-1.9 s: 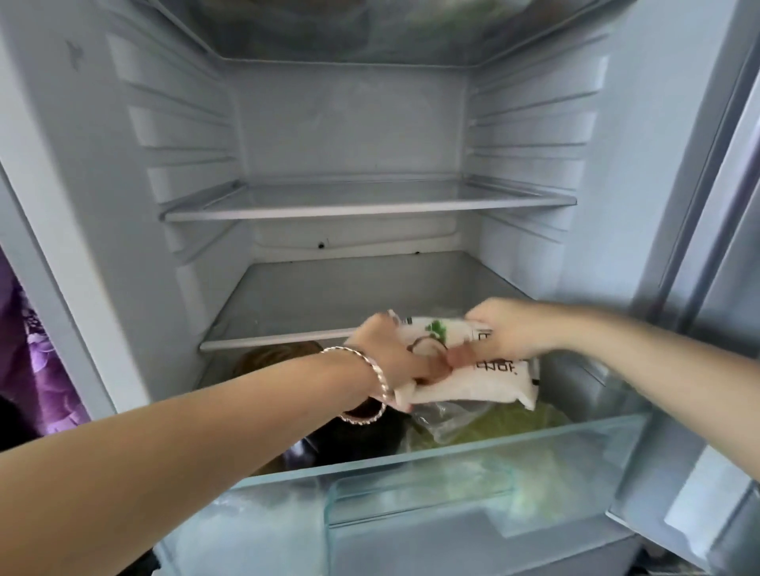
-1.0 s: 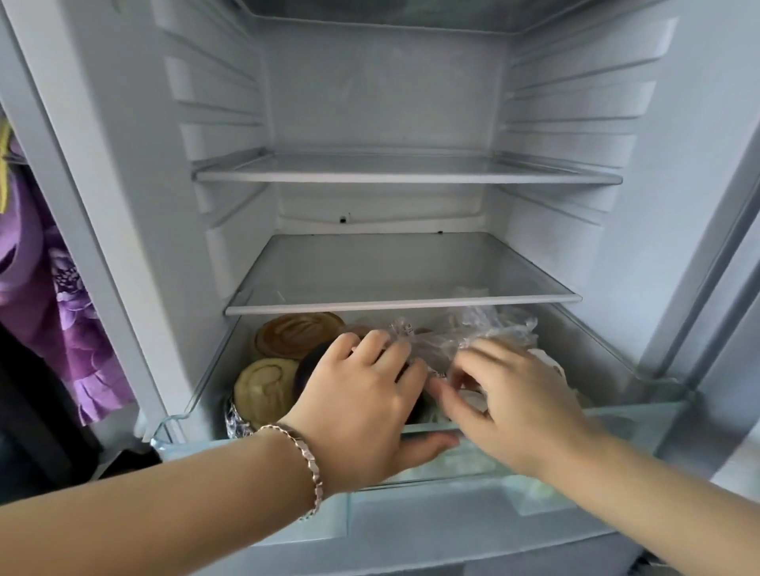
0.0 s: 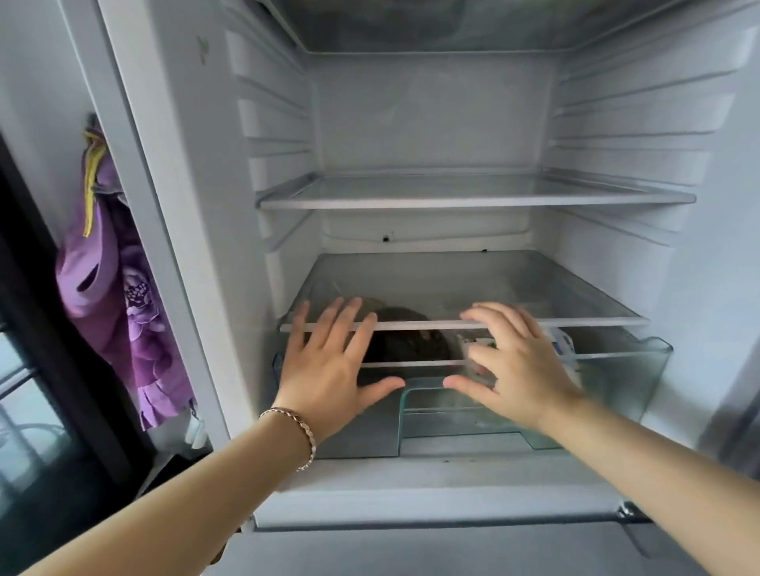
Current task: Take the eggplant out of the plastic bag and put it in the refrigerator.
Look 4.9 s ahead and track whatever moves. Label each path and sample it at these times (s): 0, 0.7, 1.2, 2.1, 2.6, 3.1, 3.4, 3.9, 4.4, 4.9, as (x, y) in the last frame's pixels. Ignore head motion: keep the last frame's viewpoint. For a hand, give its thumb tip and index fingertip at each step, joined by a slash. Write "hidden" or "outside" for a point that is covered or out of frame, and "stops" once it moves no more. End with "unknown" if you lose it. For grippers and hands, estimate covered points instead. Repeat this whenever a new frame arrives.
clear crisper drawer: (463, 404) (461, 395) (468, 401) (456, 405) (459, 402) (482, 457) (475, 471) stops
glass fridge shelf: (445, 287) (445, 287) (451, 279) (439, 283) (460, 315) (460, 315) (460, 315) (460, 319) (453, 285) (454, 291)
dark round eggplant: (401, 338) (401, 338) (401, 338) (381, 332) (386, 329) (394, 369) (389, 377) (409, 389) stops
left hand: (398, 373)/(361, 325) (395, 345)/(358, 330) (348, 309)/(348, 305) (346, 308)/(349, 305) (406, 345)/(366, 361) (419, 413)/(350, 436) (393, 375)/(361, 433) (380, 354)/(366, 364) (371, 340)/(361, 331) (340, 367)/(333, 372)
right hand: (439, 365)/(480, 366) (431, 358)/(477, 362) (425, 350)/(478, 368) (364, 366)/(376, 343) (378, 356)/(383, 354) (380, 417)/(394, 415) (355, 439)/(353, 404) (460, 355)/(459, 368) (452, 318)/(453, 312) (384, 357)/(396, 352)

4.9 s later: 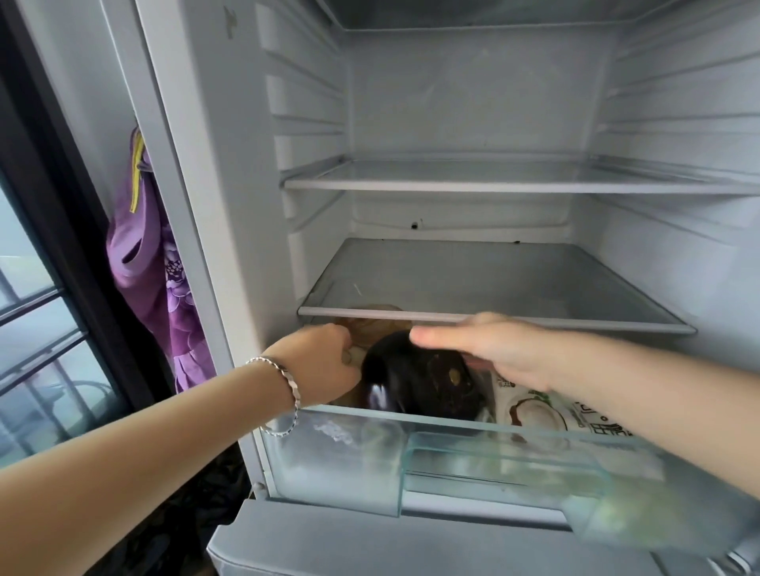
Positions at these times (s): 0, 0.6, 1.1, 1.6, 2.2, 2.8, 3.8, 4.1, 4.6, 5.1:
clear crisper drawer: (493, 473) (493, 473) (493, 473) (493, 473) (493, 473) (493, 473) (482, 400) (478, 367) (488, 362) (539, 418)
dark round eggplant: (422, 378) (402, 369) (400, 372) (407, 377) (408, 397) (367, 381) (433, 298) (433, 298) (433, 298) hidden
left hand: (356, 352)/(348, 356) (334, 443)/(362, 338) (329, 437)/(349, 349) (335, 426)/(354, 352) (344, 415)/(352, 348) (341, 429)/(356, 337) (427, 327)/(396, 292) (436, 328)/(412, 293) (401, 317)/(399, 297) outside
right hand: (398, 345)/(414, 342) (389, 431)/(406, 332) (390, 434)/(396, 327) (428, 432)/(374, 328) (345, 406)/(378, 363) (339, 428)/(388, 335) (459, 311)/(466, 301) (461, 299)/(463, 297) (437, 302)/(449, 320) outside

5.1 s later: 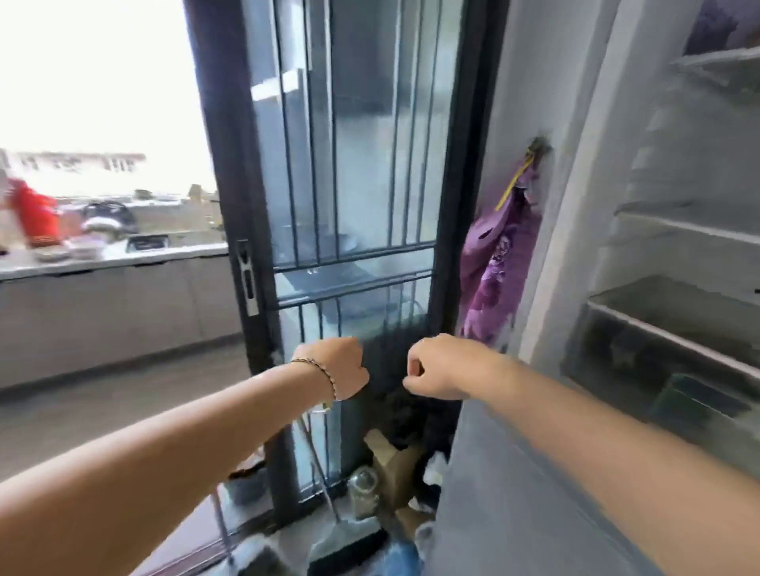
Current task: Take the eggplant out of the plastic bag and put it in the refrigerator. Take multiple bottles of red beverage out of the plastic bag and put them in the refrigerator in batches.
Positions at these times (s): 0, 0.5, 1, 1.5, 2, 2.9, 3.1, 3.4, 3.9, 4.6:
right hand: (402, 375)/(410, 375) outside unknown

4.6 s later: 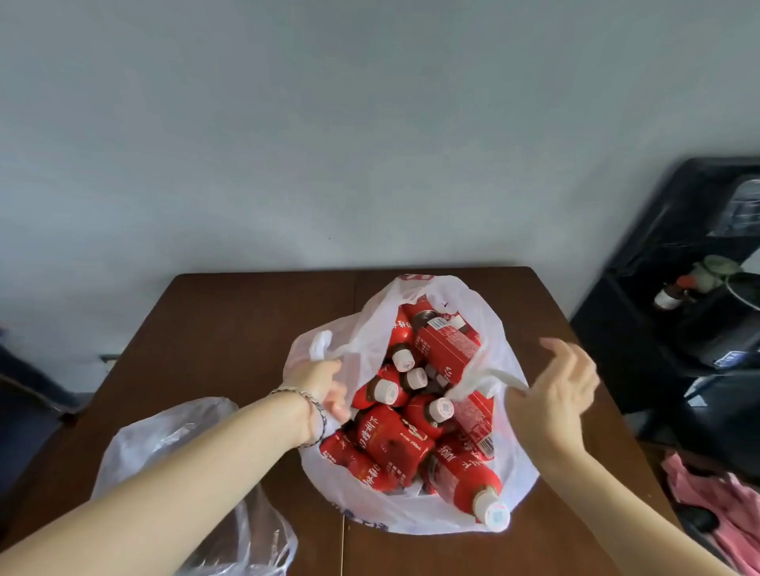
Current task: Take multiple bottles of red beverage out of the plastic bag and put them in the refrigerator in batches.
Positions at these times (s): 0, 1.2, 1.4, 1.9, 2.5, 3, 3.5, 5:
white plastic shopping bag: (413, 406) (431, 410) (431, 410) (431, 410) (431, 410) (431, 410) (431, 410) hidden
red juice bottle: (465, 479) (465, 479) (465, 479) (465, 479) (465, 479) (476, 482) (501, 465) hidden
red juice bottle: (449, 348) (461, 352) (464, 354) (437, 404) (444, 409) (447, 408) (430, 408) hidden
red juice bottle: hidden hidden (405, 383) (391, 423) (391, 431) (384, 438) (362, 471) hidden
right hand: (523, 388)/(540, 343) (483, 377)/(495, 371) (476, 363)/(485, 344) (426, 386)/(427, 372) (457, 408)/(456, 358) (472, 503)/(486, 477) (466, 412)/(474, 398) unknown

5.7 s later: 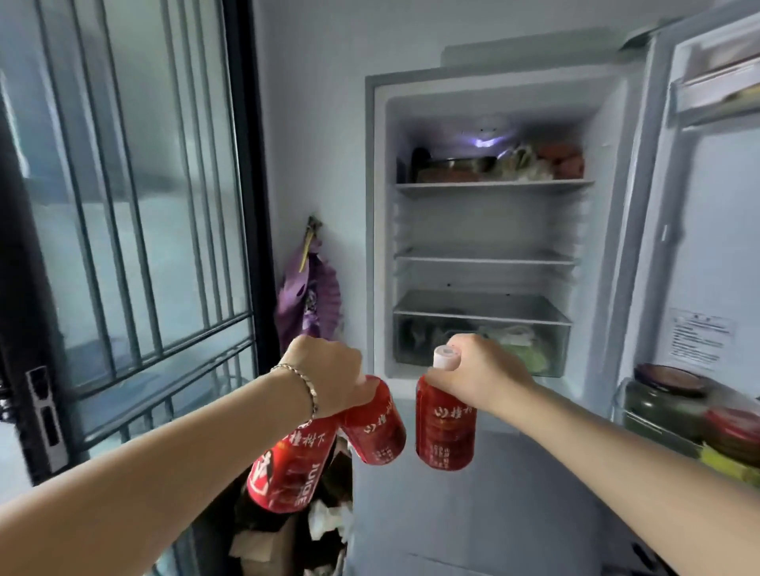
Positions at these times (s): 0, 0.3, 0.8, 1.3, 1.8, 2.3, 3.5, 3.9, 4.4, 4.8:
red juice bottle: (445, 416) (471, 327) (464, 288) (463, 289) (445, 278) hidden (441, 261) (442, 272) (433, 273) (432, 270)
red juice bottle: (373, 424) (430, 337) (439, 300) (443, 304) (446, 302) (453, 282) (485, 281) (489, 288) (473, 278) (472, 271)
red juice bottle: (292, 461) (373, 376) (396, 334) (401, 335) (401, 336) (411, 320) (462, 283) (461, 293) (451, 285) (449, 279)
left hand: (383, 369)/(346, 368) (433, 305)/(409, 305) (445, 278)/(426, 277) (451, 281)/(435, 278) (449, 281)/(433, 280) (463, 270)/(446, 264) (477, 257)/(470, 255) (463, 280)/(433, 263) (440, 284)/(425, 263) (441, 290)/(421, 274)
right hand: (425, 368)/(447, 368) (460, 298)/(471, 300) (461, 266)/(467, 271) (460, 261)/(469, 275) (436, 287)/(447, 287) (436, 294)/(449, 268) (464, 289)/(487, 266) (471, 291)/(493, 270) (456, 285)/(481, 272) (466, 288)/(478, 269)

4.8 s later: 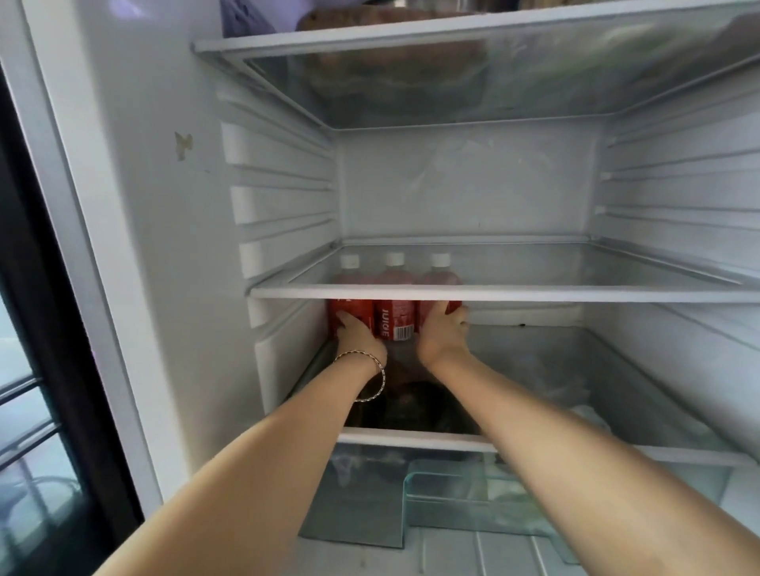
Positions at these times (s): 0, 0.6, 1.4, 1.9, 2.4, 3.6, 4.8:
red juice bottle: (351, 305) (356, 296) (345, 291) (395, 307) hidden hidden hidden
red juice bottle: (441, 299) (442, 295) (433, 296) (489, 311) hidden hidden hidden
left hand: (375, 346)/(333, 310) (372, 347)/(348, 305) (373, 349)/(360, 308) (356, 424)/(354, 432) unknown
right hand: (429, 338)/(452, 292) (414, 350)/(416, 311) (410, 355)/(409, 349) (394, 388)/(427, 415) unknown

